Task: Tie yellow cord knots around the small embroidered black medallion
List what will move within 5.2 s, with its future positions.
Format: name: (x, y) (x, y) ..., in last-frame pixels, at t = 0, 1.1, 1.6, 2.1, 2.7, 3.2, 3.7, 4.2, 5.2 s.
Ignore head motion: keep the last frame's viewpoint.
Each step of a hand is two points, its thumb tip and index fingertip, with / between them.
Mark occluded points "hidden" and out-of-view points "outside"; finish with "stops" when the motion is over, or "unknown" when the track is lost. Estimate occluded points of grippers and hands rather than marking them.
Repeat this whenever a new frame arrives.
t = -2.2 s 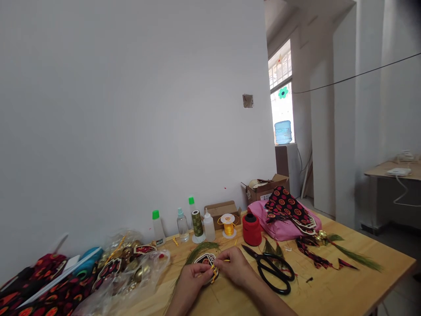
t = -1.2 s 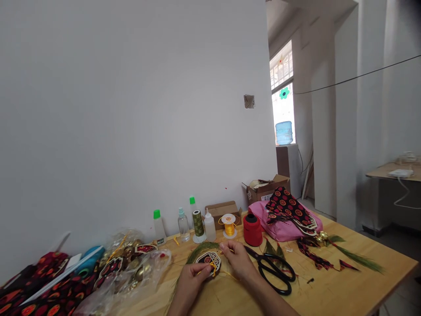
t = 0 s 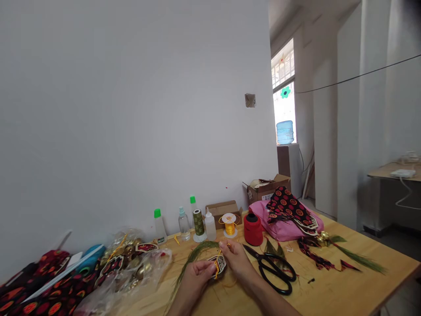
small embroidered black medallion: (216, 265) (218, 268) (216, 271) (217, 267) (216, 268) (210, 273) (214, 272) (214, 273) (213, 267)
length of yellow cord: (217, 263) (218, 265) (217, 267) (216, 263) (217, 266) (206, 266) (213, 277) (214, 281) (217, 271)
left hand: (216, 265)/(220, 267) (218, 268)/(223, 267) (216, 269)/(220, 269) (214, 268)/(218, 261) (217, 272)/(222, 272) (215, 269)/(218, 277) (216, 268)/(219, 272) (218, 270)/(220, 276) (217, 265)/(219, 271)
right hand: (220, 242)/(224, 252) (224, 238)/(223, 252) (218, 243)/(221, 256) (223, 239)/(223, 253) (221, 242)/(222, 256) (209, 265)/(208, 266) (214, 268)/(210, 272) (214, 262)/(218, 271) (214, 253)/(220, 264)

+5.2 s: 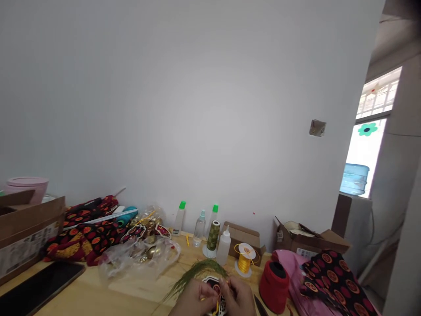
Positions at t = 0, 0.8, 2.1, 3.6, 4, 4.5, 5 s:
left hand: (220, 297)/(219, 305) (220, 310)/(223, 307) (221, 303)/(222, 302) (219, 306)/(219, 311) (219, 301)/(217, 307) stops
right hand: (221, 279)/(223, 297) (222, 280)/(224, 298) (224, 280)/(228, 300) (222, 281)/(224, 300) (218, 289)/(219, 302) (217, 291)/(219, 300) (219, 288)/(222, 301)

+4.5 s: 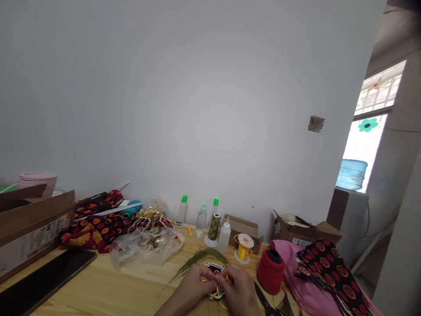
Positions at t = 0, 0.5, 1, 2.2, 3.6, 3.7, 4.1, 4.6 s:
length of yellow cord: (217, 287) (218, 285) (216, 287) (215, 286) (222, 275) (224, 270) (210, 284) (216, 282)
left hand: (220, 282)/(219, 286) (220, 280)/(217, 285) (218, 284)/(217, 290) (217, 283)/(214, 286) (213, 285)/(212, 284) (211, 281)/(210, 282) (213, 279)/(211, 280) (217, 276)/(217, 281)
right hand: (219, 274)/(220, 282) (221, 271)/(223, 283) (220, 271)/(223, 283) (221, 272)/(223, 284) (234, 260)/(235, 272) (245, 255)/(243, 266) (252, 256)/(249, 250) (222, 272)/(219, 282)

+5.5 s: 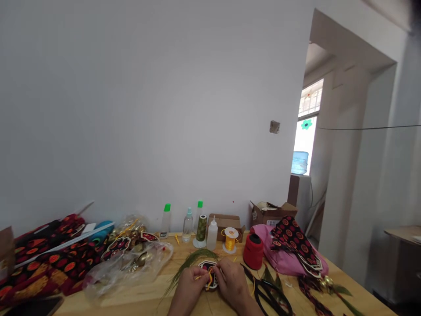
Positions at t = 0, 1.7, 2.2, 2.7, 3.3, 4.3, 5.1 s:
small embroidered black medallion: (209, 274) (210, 266) (208, 266) (211, 265) (211, 270) (215, 271) (215, 271)
length of yellow cord: (210, 278) (210, 274) (204, 271) (209, 272) (211, 268) (221, 270) (220, 271)
right hand: (217, 268)/(217, 272) (210, 275)/(207, 271) (208, 277)/(205, 278) (214, 276)/(207, 273) (212, 270)/(211, 271) (239, 246)/(238, 247) (229, 260)/(225, 268)

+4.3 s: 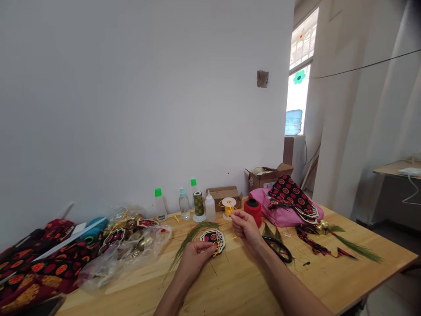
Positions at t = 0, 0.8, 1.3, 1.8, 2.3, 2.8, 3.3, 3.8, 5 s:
right hand: (232, 216)/(233, 216) (225, 229)/(223, 237) (219, 240)/(217, 236) (221, 241)/(217, 242) (220, 240)/(218, 242) (222, 238)/(220, 241) (222, 237)/(220, 239) (220, 241)/(218, 243) (222, 238)/(221, 249)

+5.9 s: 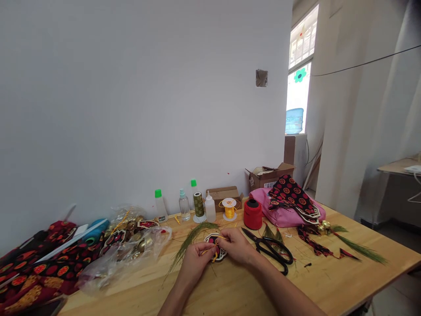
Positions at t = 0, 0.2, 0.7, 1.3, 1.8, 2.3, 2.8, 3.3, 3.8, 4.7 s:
right hand: (219, 241)/(221, 249) (217, 243)/(220, 250) (222, 235)/(222, 242) (216, 242)/(214, 249) (217, 241)/(216, 245) (217, 240)/(217, 245) (217, 242)/(215, 247) (217, 239)/(217, 246) (217, 238)/(218, 244) (225, 230)/(222, 239)

